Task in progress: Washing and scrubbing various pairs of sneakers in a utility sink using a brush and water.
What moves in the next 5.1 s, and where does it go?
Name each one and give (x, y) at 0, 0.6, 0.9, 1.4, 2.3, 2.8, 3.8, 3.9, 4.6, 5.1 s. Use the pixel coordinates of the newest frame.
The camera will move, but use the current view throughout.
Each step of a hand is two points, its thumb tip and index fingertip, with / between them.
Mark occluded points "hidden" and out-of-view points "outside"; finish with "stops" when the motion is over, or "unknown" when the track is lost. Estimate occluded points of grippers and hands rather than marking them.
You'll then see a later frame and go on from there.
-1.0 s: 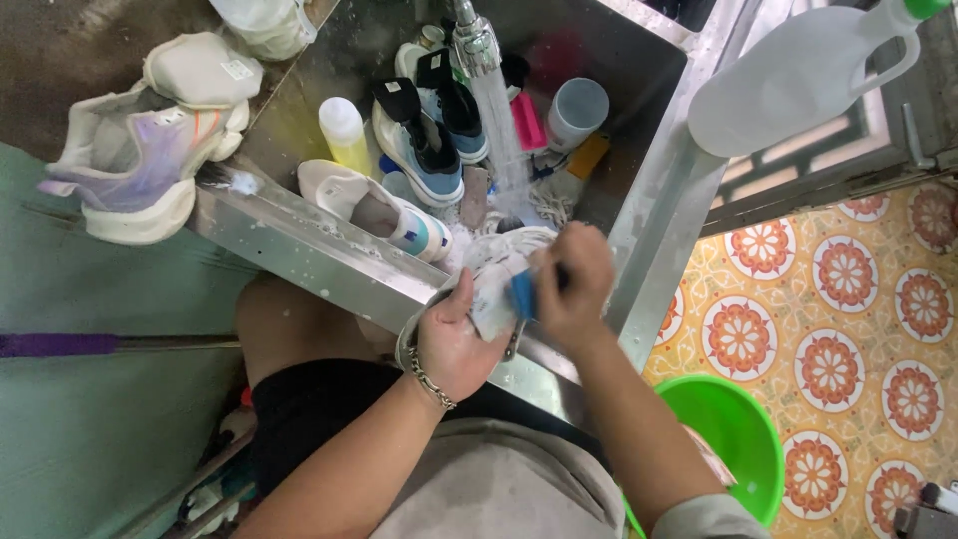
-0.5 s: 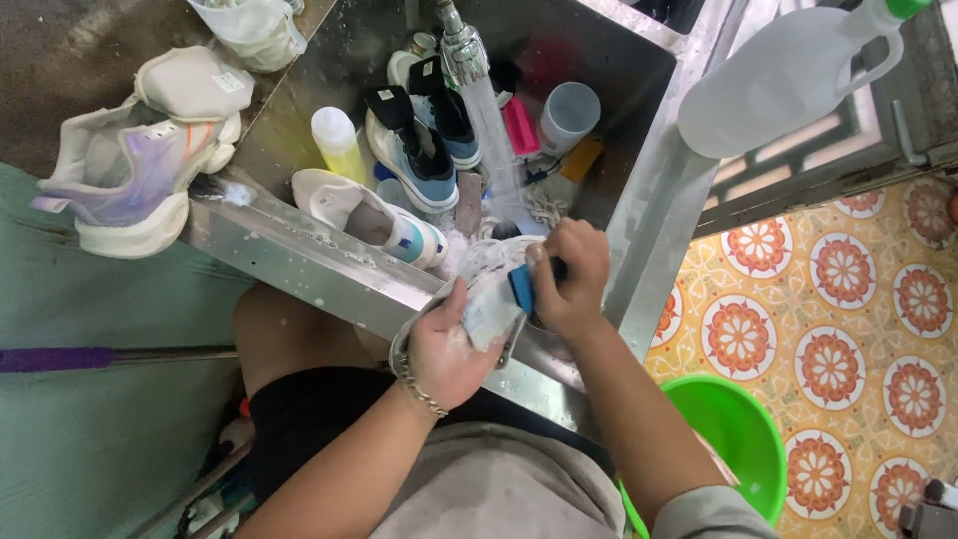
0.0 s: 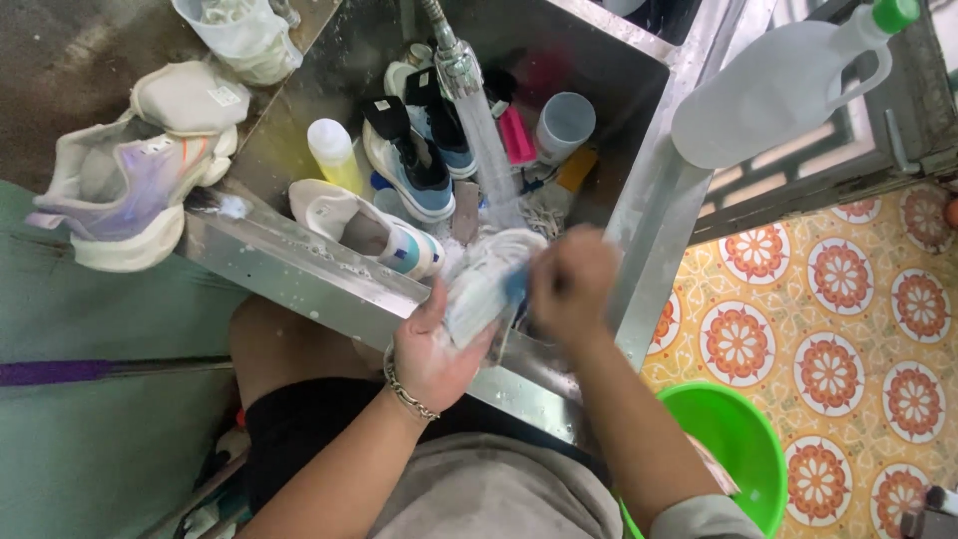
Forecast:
white canvas sneaker: (485, 287) (453, 194) (452, 180) (458, 170) (503, 141) (484, 161) (487, 166) (487, 166) (488, 143) (495, 128)
blue scrub brush: (521, 283) (475, 276) stops
left hand: (443, 271)/(486, 250) (418, 176)/(448, 162) (420, 163)/(451, 148) (424, 167)/(444, 147) (494, 151)/(498, 152) (475, 186)/(460, 218) (457, 165)/(483, 175) (461, 168)/(486, 178) (464, 134)/(461, 134) (482, 147)/(466, 130)
right hand: (536, 250)/(541, 276) (499, 182)/(464, 188) (497, 156)/(447, 164) (506, 139)/(482, 146) (553, 103)/(522, 112) (534, 128)/(507, 139) (541, 113)/(521, 129) (534, 97)/(509, 115) (516, 98)/(494, 111) (525, 51)/(494, 94)

